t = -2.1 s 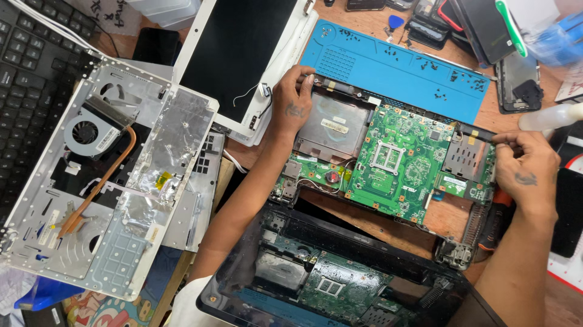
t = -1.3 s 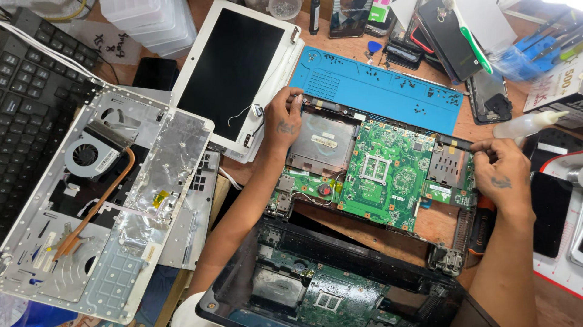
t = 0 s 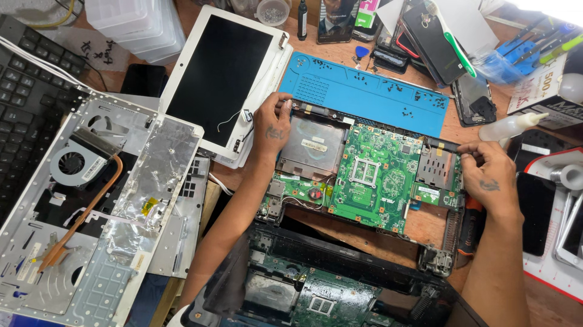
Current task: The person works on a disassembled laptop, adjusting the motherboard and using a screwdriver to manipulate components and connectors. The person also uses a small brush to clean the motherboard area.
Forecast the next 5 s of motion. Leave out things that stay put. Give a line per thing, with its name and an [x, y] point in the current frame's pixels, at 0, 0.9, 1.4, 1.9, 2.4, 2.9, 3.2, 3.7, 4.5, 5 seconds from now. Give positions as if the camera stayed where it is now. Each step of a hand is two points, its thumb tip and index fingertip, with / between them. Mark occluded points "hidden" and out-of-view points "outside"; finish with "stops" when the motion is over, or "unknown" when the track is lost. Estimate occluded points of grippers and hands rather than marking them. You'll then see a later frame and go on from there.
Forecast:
left hand: [289, 101]/[291, 97] [289, 103]/[292, 97] [292, 103]/[295, 97] [293, 104]/[295, 97] [293, 105]/[294, 98] [294, 104]/[294, 97] [294, 104]/[296, 97] [293, 104]/[295, 97] [294, 104]/[296, 97] [354, 114]/[355, 110]
right hand: [465, 155]/[462, 148] [468, 155]/[464, 147] [469, 155]/[465, 147] [472, 155]/[467, 147] [472, 158]/[467, 153] [472, 158]/[467, 152] [455, 154]/[456, 147] [426, 154]/[425, 139] [407, 143]/[429, 141] [410, 145]/[426, 140]

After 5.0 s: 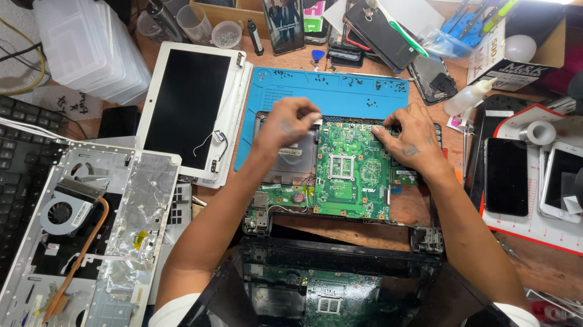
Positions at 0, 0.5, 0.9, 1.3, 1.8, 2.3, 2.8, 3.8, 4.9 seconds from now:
left hand: [316, 114]/[317, 110] [318, 133]/[322, 120] [318, 133]/[326, 118] [317, 125]/[326, 118] [319, 120]/[326, 118] [319, 120]/[328, 118] [318, 121]/[328, 118] [316, 134]/[317, 125] [314, 140]/[314, 132]

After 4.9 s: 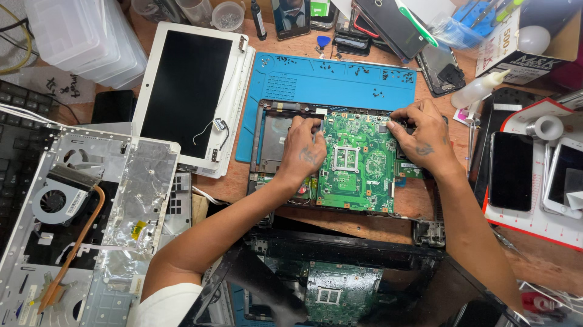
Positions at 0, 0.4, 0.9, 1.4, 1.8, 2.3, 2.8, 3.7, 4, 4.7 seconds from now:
right hand: [388, 125]/[394, 116] [388, 126]/[394, 117] [388, 126]/[394, 117] [388, 126]/[395, 117] [388, 127]/[395, 117] [389, 125]/[395, 118] [391, 126]/[395, 117] [413, 151]/[417, 146] stops

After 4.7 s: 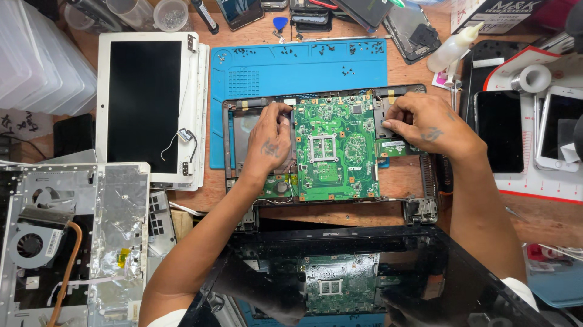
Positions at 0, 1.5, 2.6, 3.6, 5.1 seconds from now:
left hand: [284, 120]/[286, 111] [289, 125]/[287, 111] [286, 130]/[286, 125] [286, 127]/[284, 124] [293, 133]/[284, 125]

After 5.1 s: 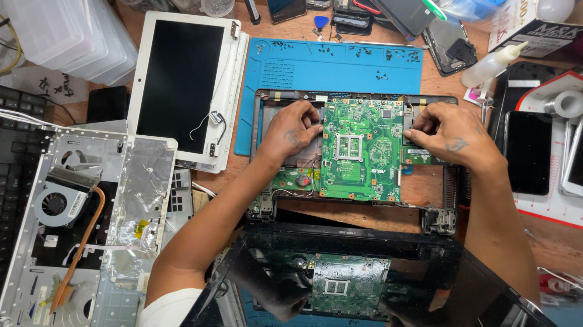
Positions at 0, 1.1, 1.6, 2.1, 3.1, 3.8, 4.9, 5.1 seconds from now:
right hand: [408, 135]/[421, 128] [407, 149]/[421, 130] stops

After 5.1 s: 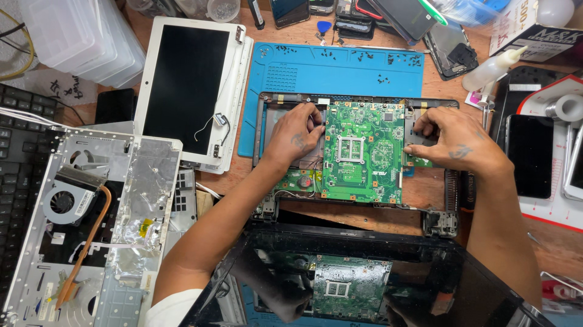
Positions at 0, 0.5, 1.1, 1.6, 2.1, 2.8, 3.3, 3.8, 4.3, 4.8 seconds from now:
right hand: [409, 151]/[421, 132] [409, 152]/[422, 132] [410, 152]/[423, 132] [410, 152]/[422, 132] [410, 152]/[422, 131] [410, 153]/[423, 132] [409, 152]/[422, 132] [403, 155]/[424, 133] [412, 125]/[422, 127] [410, 132]/[423, 132]

